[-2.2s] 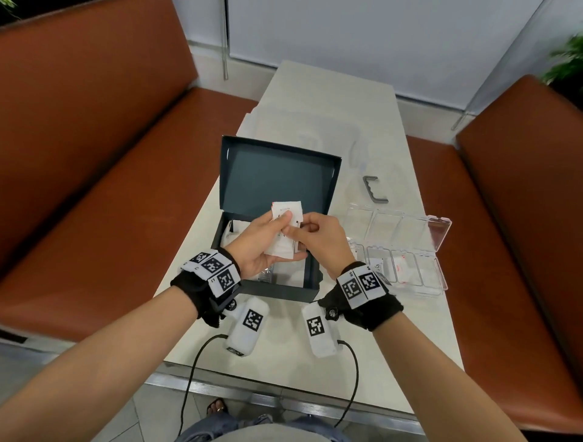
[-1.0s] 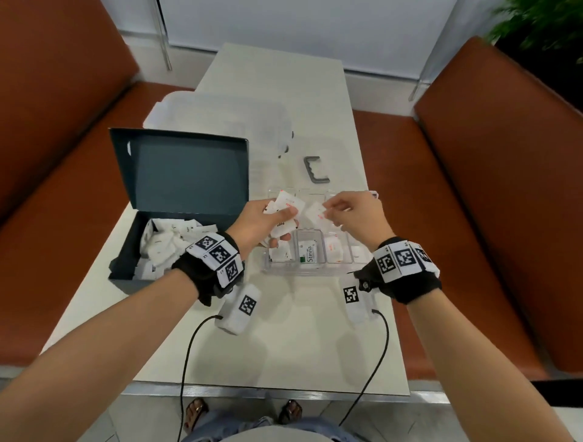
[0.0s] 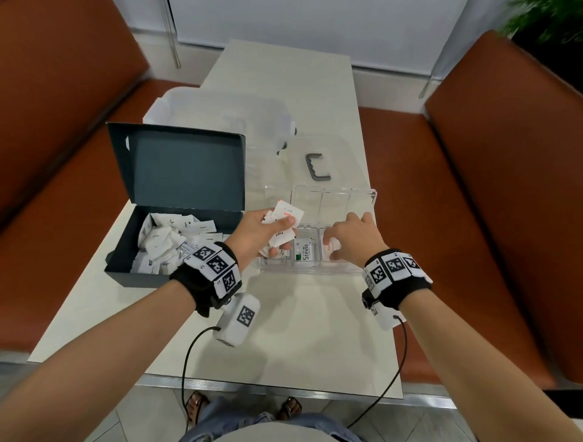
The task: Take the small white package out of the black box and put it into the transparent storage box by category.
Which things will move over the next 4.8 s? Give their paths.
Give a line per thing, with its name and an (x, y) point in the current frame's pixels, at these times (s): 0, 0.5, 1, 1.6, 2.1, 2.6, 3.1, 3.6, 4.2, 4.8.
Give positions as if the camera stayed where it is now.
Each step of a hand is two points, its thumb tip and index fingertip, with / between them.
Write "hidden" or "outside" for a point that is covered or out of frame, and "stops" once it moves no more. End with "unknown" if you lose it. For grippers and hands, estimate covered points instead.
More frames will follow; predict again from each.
bunch of small white packets: (283, 222) (285, 223) (298, 232) (290, 231) (284, 232) (280, 227) (261, 204) (236, 208) (237, 217) (267, 218)
white packet with red print: hidden hidden (308, 217) (331, 239) (330, 249) stops
small white packet: hidden hidden hidden hidden hidden hidden (284, 208) (278, 235) (276, 246) (270, 249)
left hand: (294, 219)/(291, 221) (294, 221)/(294, 221) (315, 230)/(315, 230) (306, 225)/(309, 224) (295, 207)/(302, 219) (287, 225)/(293, 213) (275, 204)/(276, 199) (257, 210)/(254, 207) (234, 182)/(253, 207) (267, 214)/(283, 212)
right hand: (327, 254)/(324, 242) (331, 235)/(328, 225) (311, 218)/(306, 210) (334, 242)/(336, 230) (326, 254)/(324, 244) (318, 213)/(315, 207) (291, 200)/(293, 197) (291, 232)/(290, 228) (274, 234)/(280, 236) (284, 210)/(285, 206)

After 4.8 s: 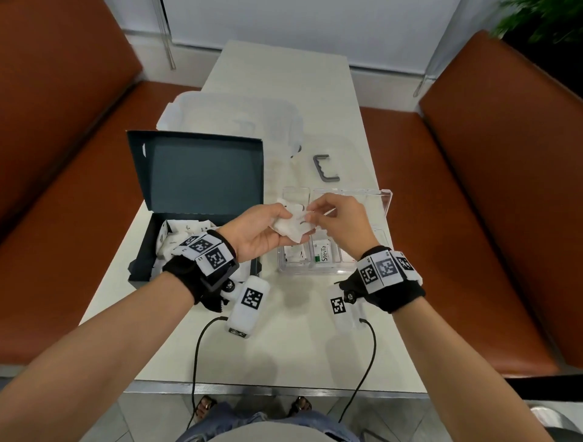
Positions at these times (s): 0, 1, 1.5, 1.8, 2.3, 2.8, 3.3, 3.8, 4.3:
bunch of small white packets: (291, 221) (265, 218) (272, 220) (298, 206) (347, 210) (338, 218) (343, 223) (338, 228) (319, 213)
small white packet: (301, 223) (294, 244) (295, 250) stops
white sugar packet: hidden hidden hidden (324, 213) (377, 223) (369, 243) (369, 247) (374, 249) (382, 253)
left hand: (291, 218)/(305, 215) (264, 215)/(273, 207) (282, 214)/(283, 209) (315, 203)/(315, 200) (367, 209)/(361, 209) (357, 214)/(352, 215) (351, 198)/(357, 215) (345, 232)/(352, 223) (342, 214)/(338, 211)
right hand: (307, 214)/(307, 209) (304, 239)/(302, 238) (299, 200)/(301, 200) (334, 206)/(331, 202) (388, 218)/(388, 209) (383, 242)/(374, 240) (378, 246)/(369, 243) (342, 209)/(336, 188) (358, 220)/(359, 210)

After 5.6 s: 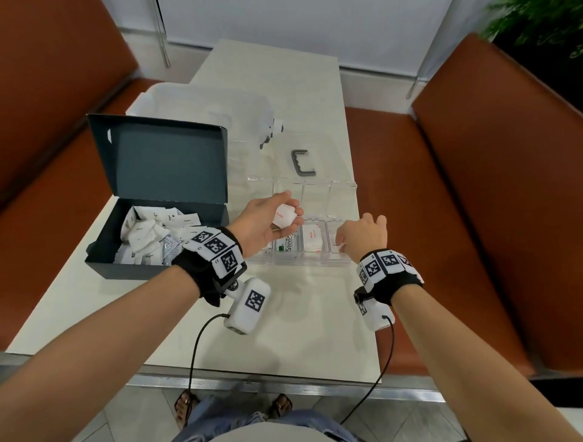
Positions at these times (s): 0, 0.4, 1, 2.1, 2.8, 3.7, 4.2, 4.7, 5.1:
bunch of small white packets: (284, 216) (275, 207) (259, 193) hidden hidden hidden hidden hidden hidden
white packet with red print: hidden hidden (283, 187) (319, 196) (311, 234) stops
left hand: (291, 192)/(299, 204) (274, 208)/(287, 200) (249, 191)/(257, 191) (289, 198)/(296, 203) (281, 210)/(287, 214) (251, 199)/(257, 203) (149, 250)/(162, 228) (141, 258)/(168, 226) (138, 251)/(158, 233)
right hand: (342, 241)/(340, 236) (341, 226)/(332, 229) (288, 191)/(290, 184) (324, 196)/(326, 193) (321, 227)/(314, 226) (312, 235)/(311, 214) (185, 231)/(180, 224) (161, 255)/(173, 254) (148, 258)/(163, 247)

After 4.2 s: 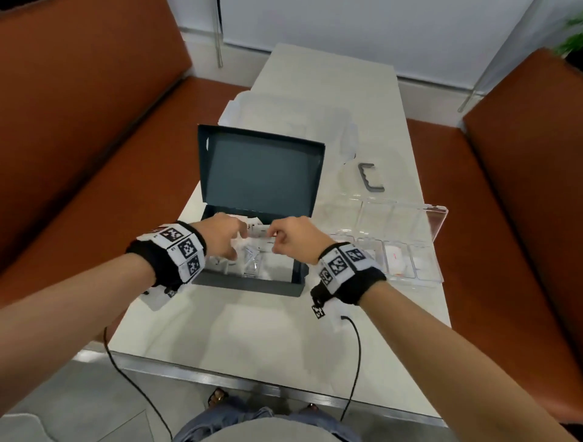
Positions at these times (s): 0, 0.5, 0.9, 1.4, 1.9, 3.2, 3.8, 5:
bunch of white sugar packets: hidden hidden hidden (240, 234) (224, 216) (280, 190) (370, 213) (393, 238)
white sugar packet: hidden hidden hidden hidden hidden (305, 194) (414, 204) (425, 265)
left hand: (235, 259)/(244, 237) (223, 265)/(246, 234) (221, 258)/(239, 242) (227, 241)/(243, 222) (229, 221)/(226, 199) (297, 185)/(297, 184) (400, 221)/(396, 211) (404, 201)/(411, 228)
right hand: (276, 245)/(269, 237) (244, 265)/(254, 264) (231, 267)/(245, 256) (242, 261)/(246, 256) (251, 219)/(252, 213) (322, 198)/(313, 197) (416, 213)/(418, 211) (415, 269)/(408, 258)

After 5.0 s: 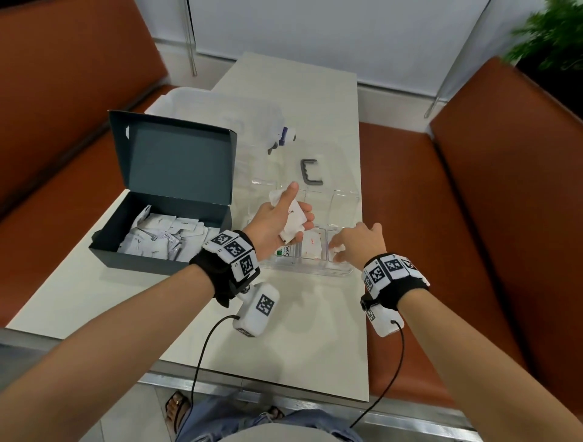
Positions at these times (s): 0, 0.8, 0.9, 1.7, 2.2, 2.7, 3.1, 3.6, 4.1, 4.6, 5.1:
bunch of white sugar packets: (291, 217) (258, 200) (252, 199) (273, 209) (275, 217) (271, 218) (270, 214) (279, 218) (297, 221) (294, 222) (292, 230)
white sugar packet: hidden (278, 200) (283, 199) (348, 213) (338, 245) (336, 248) (335, 249) (333, 250) hidden hidden hidden
white sugar packet: hidden hidden hidden hidden hidden hidden hidden (293, 208) (348, 236) (341, 247) (338, 250)
left hand: (296, 181)/(310, 208) (272, 191)/(278, 187) (271, 197)/(274, 190) (288, 187)/(294, 204) (287, 193)/(295, 212) (267, 176)/(289, 207) (275, 210)/(285, 207) (300, 220)/(301, 211) (296, 234)/(307, 216) (300, 227)/(297, 207) (298, 219)/(295, 209)
right hand: (332, 253)/(328, 244) (279, 205)/(285, 206) (285, 201)/(291, 200) (354, 211)/(363, 205) (348, 240)/(346, 237) (338, 255)/(331, 251) (295, 204)/(292, 198) (305, 206)/(303, 206) (358, 236)/(358, 234) (345, 250)/(341, 237) (343, 256)/(336, 249)

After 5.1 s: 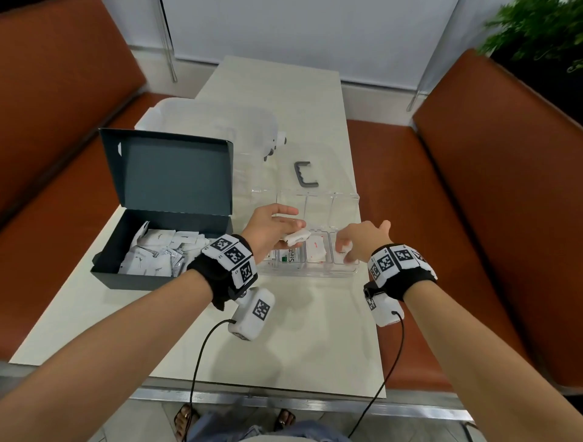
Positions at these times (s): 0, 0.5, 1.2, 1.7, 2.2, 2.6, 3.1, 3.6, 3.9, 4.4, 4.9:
bunch of white sugar packets: (297, 236) (293, 231) (311, 215) (344, 227) (342, 251) stops
left hand: (303, 226)/(298, 215) (287, 234)/(295, 217) (309, 218)/(305, 205) (345, 243)/(338, 240) (326, 258)/(331, 254) (324, 256)/(330, 253) (308, 235)/(311, 228) (173, 237)/(177, 231) (148, 272)/(171, 238) (163, 273)/(173, 250) (165, 261)/(165, 253)
right hand: (347, 257)/(340, 251) (340, 260)/(333, 242) (319, 221)/(319, 215) (353, 227)/(354, 223) (347, 252)/(354, 242) (342, 260)/(337, 250) (328, 225)/(319, 223) (191, 244)/(185, 244) (188, 261)/(193, 245) (160, 273)/(177, 252) (163, 263)/(174, 252)

